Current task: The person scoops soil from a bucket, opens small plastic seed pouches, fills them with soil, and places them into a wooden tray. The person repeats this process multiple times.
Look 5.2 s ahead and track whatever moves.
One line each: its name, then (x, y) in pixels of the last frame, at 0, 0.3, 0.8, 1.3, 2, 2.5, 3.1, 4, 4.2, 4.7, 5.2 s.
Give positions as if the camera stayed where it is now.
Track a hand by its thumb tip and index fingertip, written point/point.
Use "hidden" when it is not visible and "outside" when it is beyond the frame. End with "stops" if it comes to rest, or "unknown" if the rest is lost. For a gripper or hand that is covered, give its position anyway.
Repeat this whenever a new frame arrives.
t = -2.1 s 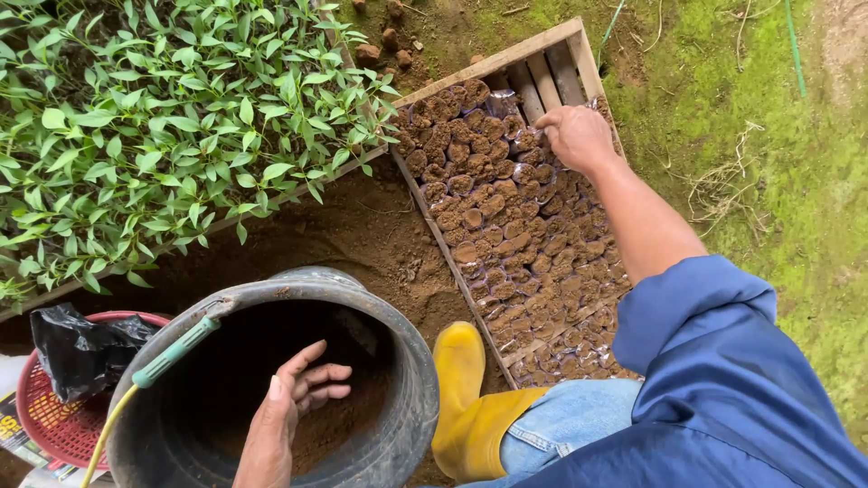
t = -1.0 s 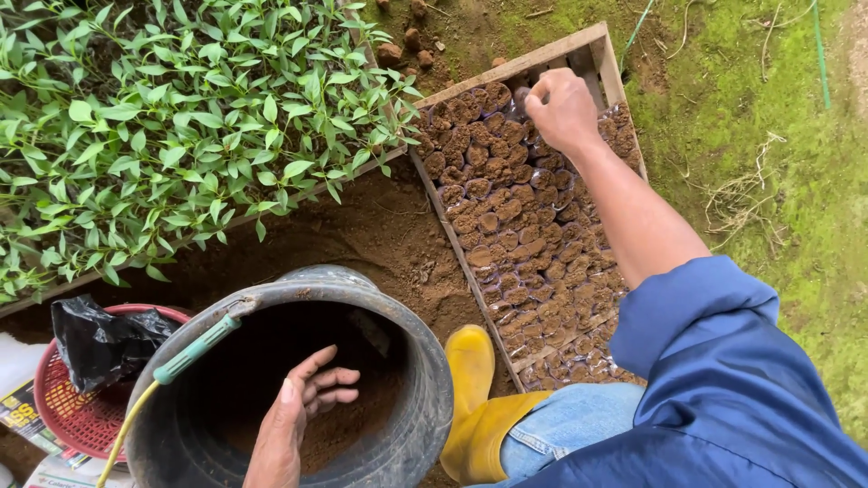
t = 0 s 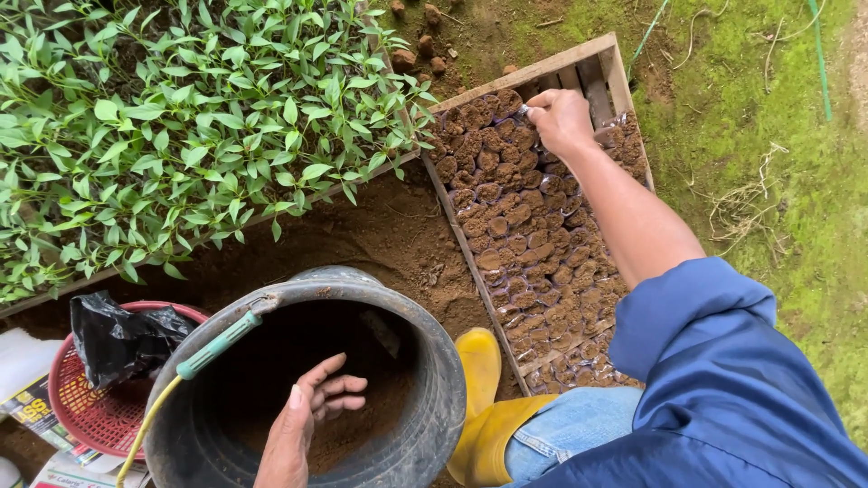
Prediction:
left hand: (295, 386)/(341, 361) (297, 387)/(343, 362) (296, 386)/(345, 364) (298, 384)/(347, 363) (304, 388)/(288, 329) (237, 339)/(198, 311) (220, 327)/(216, 312) (233, 318)/(223, 311) (233, 323)/(226, 313) (240, 317)/(228, 308) (227, 320)/(215, 311)
right hand: (534, 113)/(529, 107) (534, 108)/(529, 114) (536, 119)/(523, 105) (524, 118)/(526, 109) (512, 127)/(491, 123) (386, 287)/(394, 301) (402, 301)/(409, 301) (360, 316)/(360, 316) (354, 264)/(359, 270) (425, 288)/(437, 282) (374, 261)/(384, 259)

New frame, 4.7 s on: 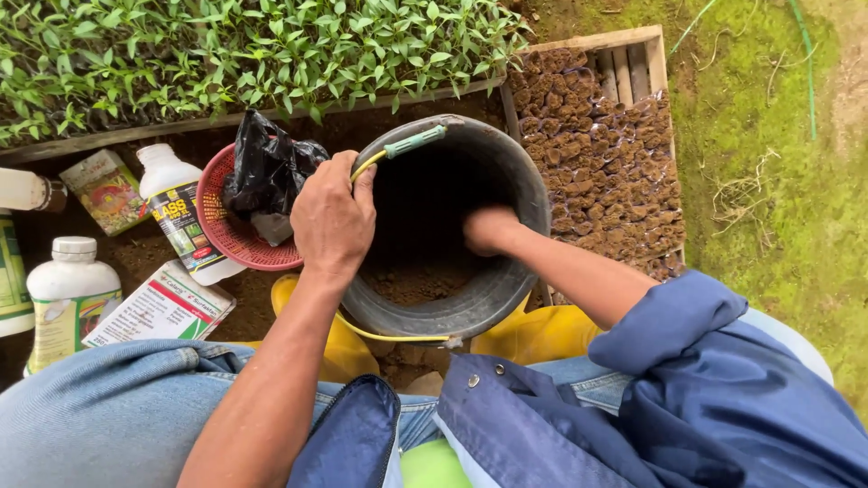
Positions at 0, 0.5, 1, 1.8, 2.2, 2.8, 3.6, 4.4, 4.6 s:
right hand: (471, 240)/(481, 238) (444, 191)/(449, 196) (434, 223)/(434, 220) (430, 191)/(434, 188) (427, 266)/(418, 254) (432, 250)/(429, 233) (407, 245)/(405, 227) (465, 225)/(469, 221) (439, 198)/(439, 200)

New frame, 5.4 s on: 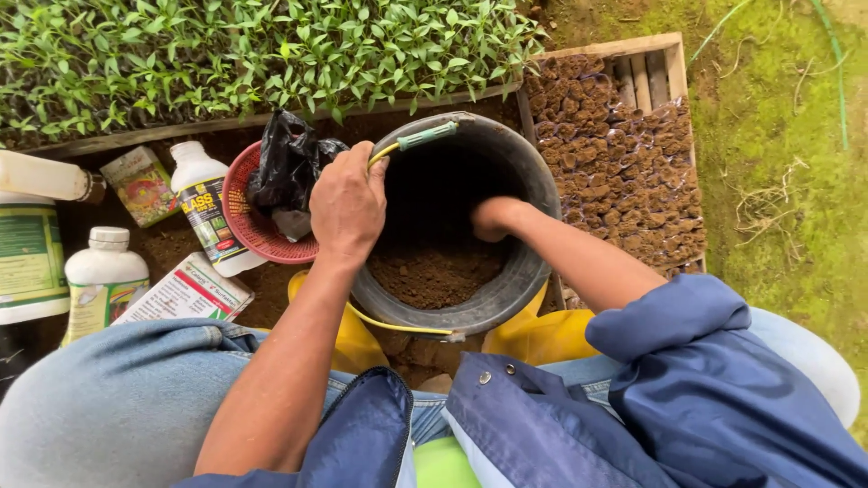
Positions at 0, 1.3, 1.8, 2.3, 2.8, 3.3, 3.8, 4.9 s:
right hand: (485, 230)/(491, 233) (471, 195)/(477, 197) (488, 245)/(490, 240) (460, 211)/(462, 221) (452, 249)/(451, 256) (477, 217)/(481, 223) (469, 251)/(479, 247) (474, 231)/(476, 235)

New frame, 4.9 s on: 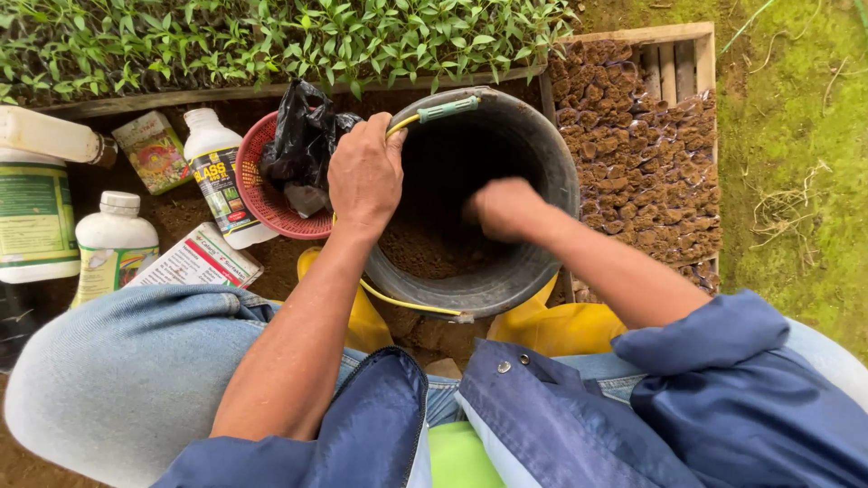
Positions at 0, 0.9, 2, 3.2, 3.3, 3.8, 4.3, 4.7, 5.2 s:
small clear plastic pouch: hidden hidden hidden hidden hidden (322, 169) (449, 185) (454, 196) (458, 191)
left hand: (402, 131)/(390, 126) (401, 132)/(392, 113) (244, 164)/(223, 148) (323, 202)/(322, 206) (319, 199)/(318, 203) (311, 184)/(315, 189) (425, 210)/(426, 211) (439, 194)/(429, 198) (427, 202)/(426, 214)
right hand: (487, 217)/(488, 222) (484, 192)/(482, 196) (494, 226)/(470, 208) (489, 199)/(480, 188) (491, 210)/(483, 198) (501, 230)/(495, 216) (493, 169)/(469, 188) (460, 182)/(458, 195) (478, 172)/(472, 195)

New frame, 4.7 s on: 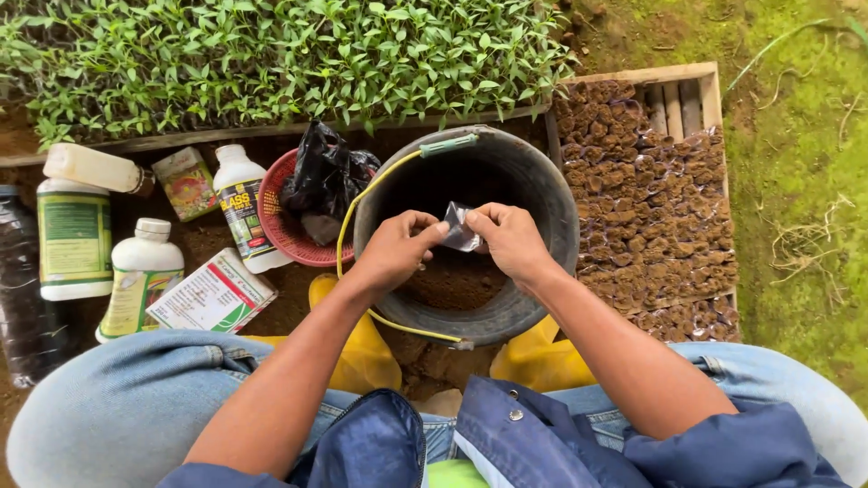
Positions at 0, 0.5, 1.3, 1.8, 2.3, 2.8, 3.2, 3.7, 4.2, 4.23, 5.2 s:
small clear plastic pouch: (460, 228) (465, 223) (489, 213) (473, 229) (477, 227) (477, 234) (478, 235) (474, 238) (478, 234) (478, 233) (476, 213)
left hand: (445, 227)/(436, 230) (435, 234)/(434, 245) (445, 236)/(432, 199) (463, 222)/(463, 232) (468, 219)/(471, 232) (474, 218)/(472, 240) (473, 216)/(470, 246) (468, 210)/(461, 252) (470, 215)/(466, 243) (469, 214)/(467, 238) (470, 211)/(470, 217)
right hand: (466, 214)/(464, 227) (483, 205)/(478, 227) (506, 206)/(489, 215) (474, 224)/(475, 225) (478, 210)/(477, 224) (478, 210)/(471, 226) (483, 204)/(477, 232) (480, 204)/(478, 240) (484, 202)/(482, 236) (483, 203)/(480, 231) (514, 188)/(494, 195)

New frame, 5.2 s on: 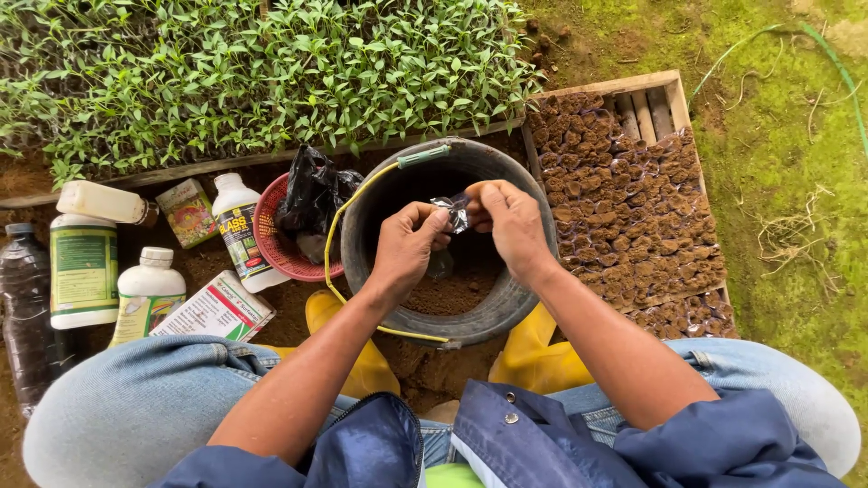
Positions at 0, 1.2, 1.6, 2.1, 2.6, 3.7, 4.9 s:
right hand: (483, 186)/(467, 195) (462, 200)/(457, 207) (466, 201)/(456, 205) (453, 213)/(451, 214) stops

